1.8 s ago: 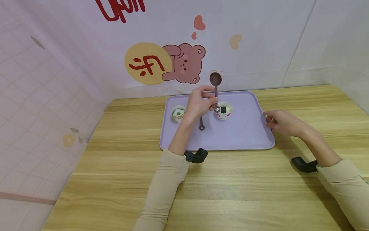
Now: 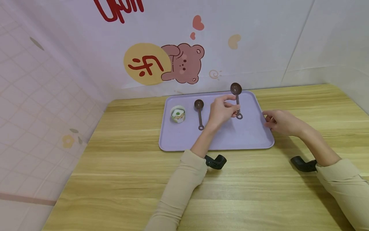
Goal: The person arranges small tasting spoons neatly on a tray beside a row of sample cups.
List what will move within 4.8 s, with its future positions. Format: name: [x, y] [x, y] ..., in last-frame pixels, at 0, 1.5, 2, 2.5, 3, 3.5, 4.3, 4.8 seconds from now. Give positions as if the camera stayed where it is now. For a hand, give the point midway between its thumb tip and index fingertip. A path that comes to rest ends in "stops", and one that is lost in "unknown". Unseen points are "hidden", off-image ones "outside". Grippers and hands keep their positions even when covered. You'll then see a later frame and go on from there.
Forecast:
brown measuring spoon: [238, 100] [245, 106] [248, 107] [247, 110] stops
left hand: [240, 102] [248, 107] [250, 109] [249, 110] [249, 112] [248, 113] [248, 112] [251, 109]

